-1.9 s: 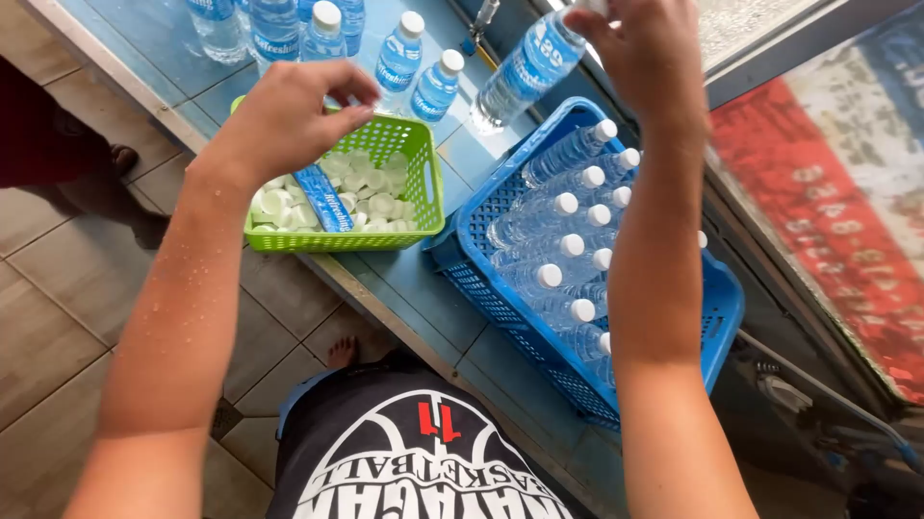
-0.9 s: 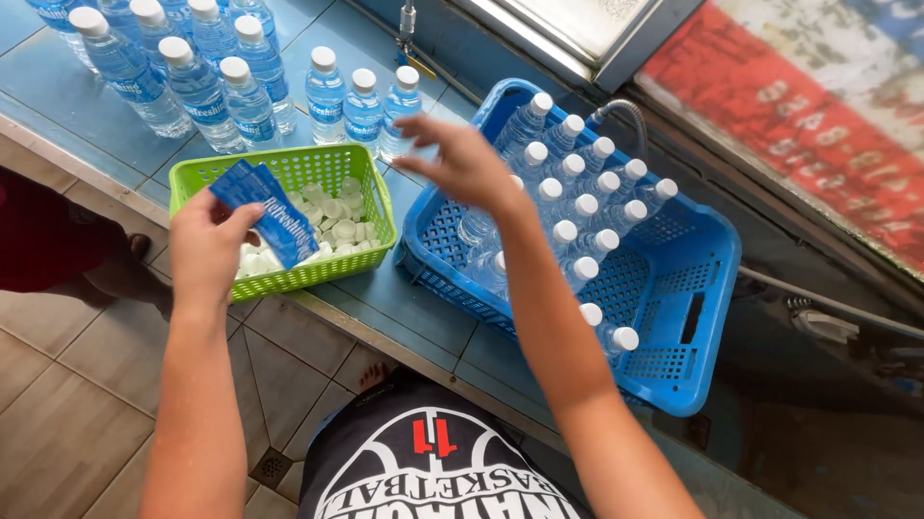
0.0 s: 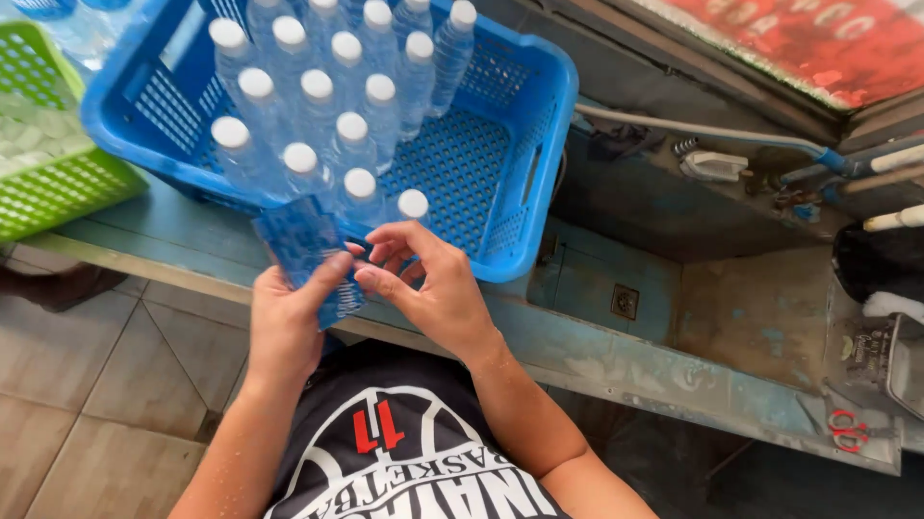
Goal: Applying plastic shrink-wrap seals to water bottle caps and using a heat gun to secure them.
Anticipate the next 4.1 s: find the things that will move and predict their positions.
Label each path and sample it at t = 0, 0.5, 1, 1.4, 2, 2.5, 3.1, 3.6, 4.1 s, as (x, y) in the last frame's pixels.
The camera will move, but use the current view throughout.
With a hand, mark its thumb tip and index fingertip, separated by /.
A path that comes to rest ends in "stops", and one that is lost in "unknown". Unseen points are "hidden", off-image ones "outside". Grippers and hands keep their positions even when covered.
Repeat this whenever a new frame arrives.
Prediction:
stack of blue label sleeves: (310, 259) (385, 280) (298, 244) (129, 210) (101, 137) (43, 41) (67, 58) (2, 23) outside
clear white-capped water bottle: (245, 159) (245, 159) (245, 159) (245, 159) (247, 148) (106, 70) (130, 74) (116, 72) hidden
blue label sleeve: hidden (420, 271) (364, 258) (247, 120) (178, 91) (116, 64) (138, 66) (128, 64) hidden
left hand: (346, 255)/(345, 248) (450, 281)/(431, 270) (329, 241)/(338, 234) (154, 195)/(195, 182) (184, 160)/(145, 103) (187, 100)/(105, 9) (174, 119)/(163, 40) (104, 75)/(114, 16) (54, 17)/(47, 20)
right hand: (355, 276)/(367, 239) (430, 268)/(436, 268) (382, 252)/(390, 244) (252, 124)/(252, 105) (239, 142)/(248, 114) (60, 29)/outside (128, 37)/outside (133, 36)/outside (106, 78)/(96, 26)

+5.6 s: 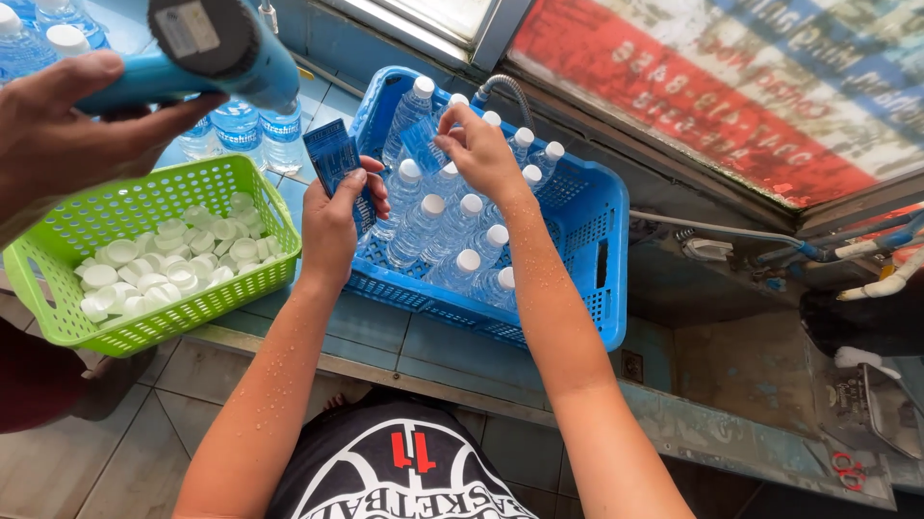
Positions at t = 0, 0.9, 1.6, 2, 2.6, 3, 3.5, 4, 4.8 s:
stack of blue label sleeves: (339, 170) (324, 168) (373, 121) (360, 140) (298, 118) (300, 145) (360, 127) (315, 137) (412, 52)
clear white-capped water bottle: (409, 151) (394, 198) (401, 140) (400, 149) (398, 154) (376, 194) stops
clear white-capped water bottle: (415, 161) (415, 161) (415, 161) (415, 161) (415, 161) (415, 161) (415, 161) (415, 161) (426, 93)
blue label sleeve: (423, 141) (396, 190) (403, 138) (399, 147) (399, 149) hidden hidden hidden hidden
blue label sleeve: hidden hidden hidden hidden hidden hidden (390, 119) (420, 143) (431, 78)
left hand: (359, 168)/(382, 167) (351, 174)/(366, 175) (438, 160)/(387, 101) (415, 183)/(387, 123) (305, 108)/(339, 114) (330, 139)/(335, 141) (391, 122)/(402, 119) (335, 127)/(354, 120) (466, 104)/(426, 30)
right hand: (439, 141)/(438, 135) (395, 180)/(408, 162) (387, 105)/(427, 81) (391, 122)/(401, 88) (400, 121)/(403, 94) (353, 177)/(355, 156) (401, 132)/(422, 128) (422, 131)/(423, 127) (436, 40)/(445, 16)

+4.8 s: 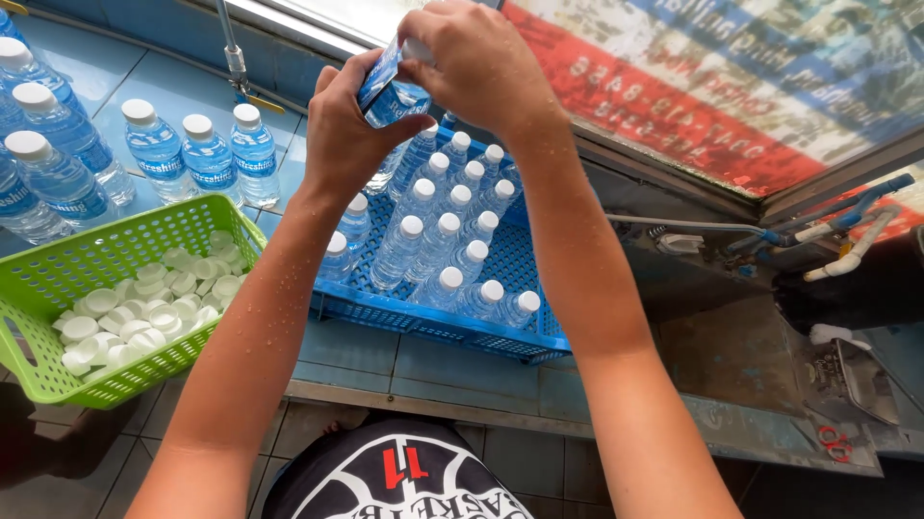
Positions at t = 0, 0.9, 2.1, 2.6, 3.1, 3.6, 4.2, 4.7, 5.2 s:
stack of blue label sleeves: (377, 78) (363, 108) (346, 109) (329, 125) (321, 150) (321, 126) (435, 68) (420, 98) (300, 141)
clear white-capped water bottle: (393, 115) (392, 109) hidden hidden hidden hidden hidden hidden (385, 194)
clear white-capped water bottle: (384, 147) (384, 147) (384, 147) (384, 147) (384, 147) (387, 143) (463, 108) (464, 113) (375, 144)
blue label sleeve: hidden hidden (392, 113) (402, 94) (390, 125) (386, 131) (467, 87) (468, 103) (378, 139)
left hand: (433, 123)/(388, 57) (421, 136)/(376, 83) (396, 101)/(372, 102) (346, 103)/(357, 116) (337, 131)/(351, 128) (354, 129)/(359, 125) (502, 107)/(454, 61) (475, 145)/(454, 110) (319, 128)/(327, 128)
right hand: (398, 65)/(405, 43) (411, 75)/(402, 45) (400, 121)/(411, 112) (411, 88)/(421, 81) (397, 107)/(378, 112) (383, 110)/(395, 94) (460, 42)/(466, 23) (486, 39)/(469, 17) (379, 116)/(375, 106)

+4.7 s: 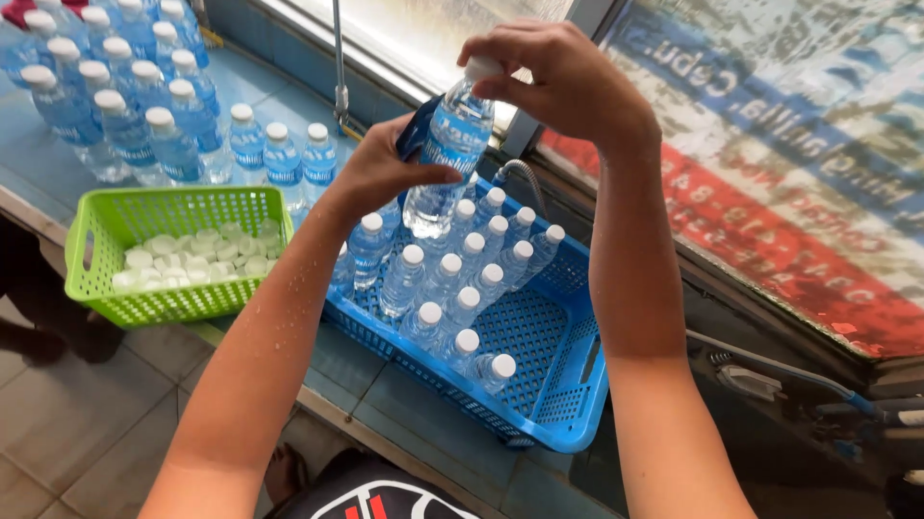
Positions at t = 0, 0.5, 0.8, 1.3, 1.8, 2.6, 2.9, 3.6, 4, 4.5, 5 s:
stack of blue label sleeves: (417, 128) (317, 145) (320, 149) (377, 148) (368, 167) (390, 133) (474, 53) (444, 138) (346, 140) (287, 153) (355, 144)
clear white-capped water bottle: (452, 148) (414, 176) (401, 197) stops
clear white-capped water bottle: (455, 193) (455, 193) (455, 193) (455, 193) (455, 193) (464, 165) (482, 100) (484, 155) (467, 131) (424, 177) (424, 175)
blue label sleeve: (455, 140) (415, 173) hidden hidden hidden hidden hidden hidden hidden hidden hidden
blue label sleeve: hidden hidden hidden (423, 141) (479, 155) (468, 153) (490, 83) (485, 153) (469, 127) hidden hidden
left hand: (458, 180)/(454, 149) (334, 138)/(347, 143) (346, 144)/(345, 143) (401, 133)/(418, 147) (383, 146)/(398, 166) (425, 148)/(428, 142) (520, 96)/(481, 46) (484, 193)/(442, 181) (355, 129)/(386, 136) (315, 150)/(312, 146) (410, 156)/(389, 151)
right hand: (470, 84)/(460, 64) (421, 153)/(421, 145) (398, 175)/(397, 145) (431, 158)/(448, 151) (483, 152)/(475, 146) (466, 131)/(494, 131) (497, 36)/(539, 55) (495, 90)/(486, 70) (488, 90)/(484, 69) (419, 162)/(412, 151) (400, 181)/(405, 165)

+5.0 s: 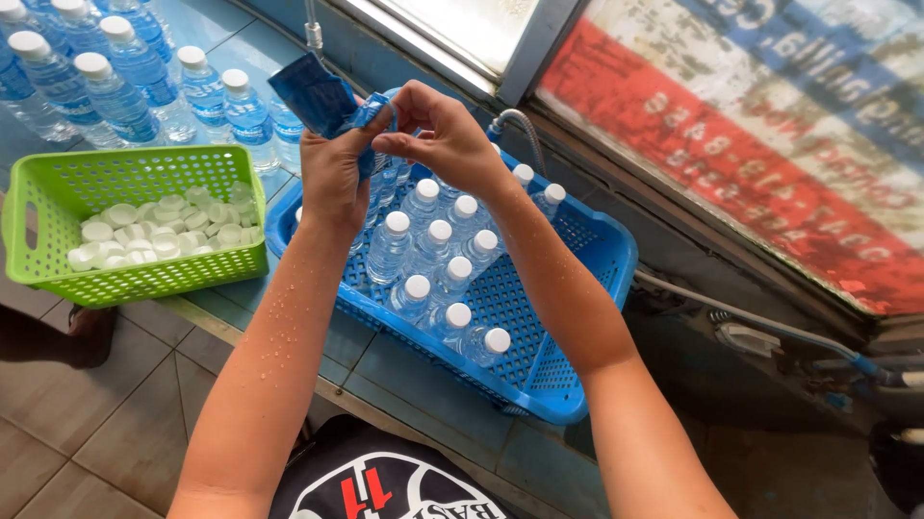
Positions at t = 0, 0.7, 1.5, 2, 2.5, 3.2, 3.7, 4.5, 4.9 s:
stack of blue label sleeves: (321, 101) (350, 122) (475, 23) (450, 79) (331, 91) (323, 98) (364, 143) (373, 134) (418, 109)
clear white-capped water bottle: (448, 183) (448, 183) (496, 61) (494, 109) (474, 101) (441, 132) (423, 149) stops
clear white-capped water bottle: (420, 206) (420, 206) (420, 206) (420, 206) (420, 206) (420, 206) (420, 206) (426, 192) (451, 134)
blue label sleeve: (375, 115) (448, 165) (500, 52) (496, 101) (477, 90) hidden hidden hidden hidden
blue label sleeve: hidden hidden hidden hidden hidden (376, 131) (431, 164) (428, 184) (455, 120)
left hand: (387, 114)/(362, 108) (360, 112)/(393, 117) (534, 77)/(484, 8) (501, 143)/(469, 130) (351, 80)/(382, 83) (380, 110)/(365, 101) (372, 111)/(396, 140) (422, 167)/(410, 140) (482, 152)/(453, 101)
right hand: (375, 146)/(381, 125) (450, 154)/(447, 153) outside/(546, 6) (501, 26)/(527, 28) (475, 53)/(488, 46) (405, 114)/(391, 120) (449, 168)/(445, 154) (420, 163)/(440, 150) (449, 78)/(476, 57)

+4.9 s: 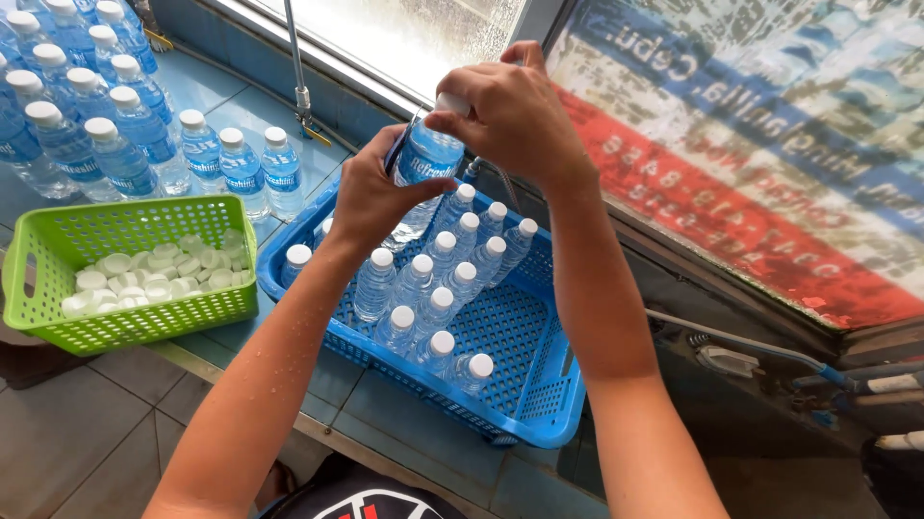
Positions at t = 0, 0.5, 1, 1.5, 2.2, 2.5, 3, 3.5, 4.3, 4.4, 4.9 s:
stack of blue label sleeves: (396, 150) (365, 152) (280, 178) (321, 181) (297, 211) (313, 222) (360, 196) (353, 206) (305, 186) (337, 193) (336, 241)
clear white-capped water bottle: (426, 170) (419, 183) (386, 221) stops
clear white-capped water bottle: (374, 285) (374, 285) (374, 285) (374, 285) (374, 285) (367, 278) (362, 214) (378, 224) (365, 255) stops
blue label sleeve: hidden hidden hidden (358, 191) (373, 255) (371, 266) (373, 211) (378, 219) hidden hidden hidden
blue label sleeve: hidden hidden hidden hidden hidden hidden hidden hidden (341, 206) (375, 213) (405, 278)
left hand: (454, 184)/(427, 143) (408, 180)/(396, 148) (300, 169)/(311, 164) (371, 190)/(354, 188) (333, 211)/(337, 216) (351, 243)/(348, 225) (401, 240)/(374, 183) (378, 248)/(378, 193) (353, 201)/(349, 188) (384, 209)/(382, 194) (351, 238)/(370, 250)
right hand: (421, 123)/(444, 105) (421, 139)/(433, 120) (378, 206)/(387, 193) (370, 209)/(380, 201) (373, 250)/(373, 239) (370, 267)/(388, 254) (374, 191)/(387, 170) (394, 193)/(398, 172) (329, 223)/(357, 215) (374, 221)/(394, 222) (427, 298)/(417, 278)

